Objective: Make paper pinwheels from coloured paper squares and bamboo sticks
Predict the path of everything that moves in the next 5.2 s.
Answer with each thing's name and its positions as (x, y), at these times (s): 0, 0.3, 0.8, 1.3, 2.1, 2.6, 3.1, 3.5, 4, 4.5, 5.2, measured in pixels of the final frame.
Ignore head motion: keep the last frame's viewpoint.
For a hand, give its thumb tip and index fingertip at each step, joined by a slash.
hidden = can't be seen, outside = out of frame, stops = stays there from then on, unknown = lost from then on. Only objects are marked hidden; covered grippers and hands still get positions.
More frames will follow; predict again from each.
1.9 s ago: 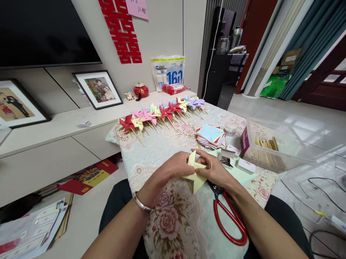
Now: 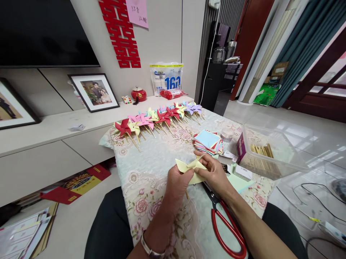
pale yellow paper pinwheel: (192, 168) (182, 167) (180, 169) (183, 172) (186, 174) (186, 174) (186, 174) (175, 166) stops
left hand: (196, 170)/(195, 166) (184, 166)/(184, 163) (183, 168)/(184, 167) (188, 173)/(187, 171) (191, 174)/(190, 174) (191, 175)/(191, 174) (190, 175)/(190, 175) (178, 167)/(178, 166) (176, 165)/(174, 166) stops
right hand: (195, 169)/(193, 152) (196, 167)/(194, 152) (191, 174)/(188, 173) (191, 174)/(192, 178) (194, 174)/(196, 178) (195, 174)/(196, 178) (194, 175)/(195, 179) (195, 170)/(195, 175) (199, 184)/(195, 189) (198, 185)/(193, 186) (195, 180)/(195, 184)

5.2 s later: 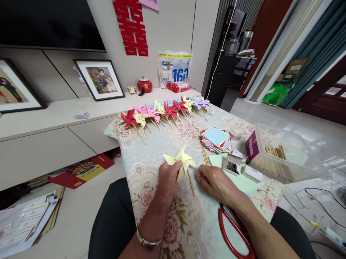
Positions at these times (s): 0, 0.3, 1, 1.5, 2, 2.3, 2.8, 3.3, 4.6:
pale yellow paper pinwheel: (181, 160) (181, 160) (183, 164) (188, 166) (190, 166) stops
small silver thumbtack: hidden (195, 178) (196, 169) (197, 168) hidden hidden hidden hidden hidden
left hand: (184, 161)/(182, 161) (184, 161)/(182, 162) (186, 164)/(185, 164) (192, 167)/(191, 166) (193, 170)/(190, 171) (194, 170)/(192, 172) (196, 168)/(195, 168) (197, 170)/(194, 171) (197, 170)/(195, 172)
right hand: (203, 177)/(202, 182) (199, 179)/(199, 183) (198, 168)/(198, 173) (198, 174)/(199, 172) (197, 170)/(197, 174) (197, 171)/(199, 177) (201, 167)/(201, 173) (199, 168)/(201, 174) (198, 168)/(201, 172)

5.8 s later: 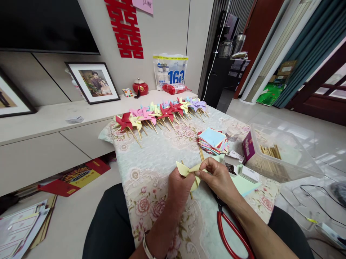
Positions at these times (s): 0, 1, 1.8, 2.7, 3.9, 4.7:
pale yellow paper pinwheel: (190, 171) (191, 171) (192, 171) (195, 173) (216, 166) (211, 155)
bamboo stick: (191, 196) (191, 196) (191, 196) (191, 196) (196, 151) (198, 144)
left hand: (195, 173)/(193, 172) (194, 173)/(192, 172) (197, 174)/(194, 171) (199, 175)/(196, 171) (199, 141)/(194, 138) (201, 147)/(198, 146)
right hand: (197, 172)/(201, 172) (198, 171)/(201, 172) (197, 170)/(198, 152) (198, 173)/(201, 177) (218, 164)/(217, 164) (210, 147)/(207, 152)

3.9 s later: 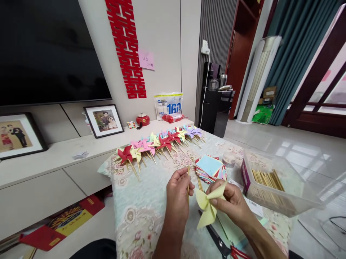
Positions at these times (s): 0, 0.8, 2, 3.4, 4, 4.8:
pale yellow paper pinwheel: (209, 201) (203, 190) stops
bamboo stick: (188, 186) (191, 180) (196, 184) (196, 186) stops
left hand: (192, 174)/(188, 170) (193, 181)/(191, 179) (197, 184)/(197, 184) (193, 185)/(197, 186) (193, 186)/(197, 188) (193, 188)/(198, 190)
right hand: (210, 199)/(210, 199) (201, 181)/(198, 187) (202, 182)/(198, 188) stops

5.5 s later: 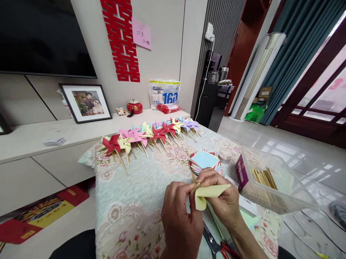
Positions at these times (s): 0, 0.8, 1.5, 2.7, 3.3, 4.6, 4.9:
pale yellow paper pinwheel: (205, 192) (208, 195) (208, 192) (193, 182) (192, 181) (201, 181) (193, 182)
bamboo stick: (197, 186) (199, 188) (200, 189) (192, 198) (190, 195) hidden hidden
left hand: (191, 191)/(198, 190) (196, 193)/(201, 192) (194, 194)/(201, 193) (195, 197)/(195, 190) (194, 192)/(194, 186) (188, 194)/(198, 185) (194, 191)/(194, 188)
right hand: (201, 188)/(201, 190) (205, 188)/(206, 194) (206, 188)/(206, 180) (205, 176)/(196, 169) (204, 177)/(196, 169) (198, 180)/(198, 182) (202, 177)/(200, 175)

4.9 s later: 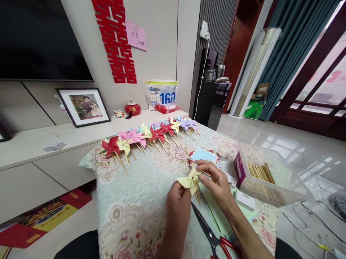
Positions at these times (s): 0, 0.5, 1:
pale yellow paper pinwheel: (191, 180) (181, 172) (182, 172)
small silver thumbtack: (192, 179) (182, 171) (183, 172)
left hand: (192, 188)/(192, 186) (189, 182)/(185, 177) (190, 182)/(186, 177)
right hand: (199, 175)/(197, 172) (195, 177)/(191, 173) (194, 178)/(190, 172)

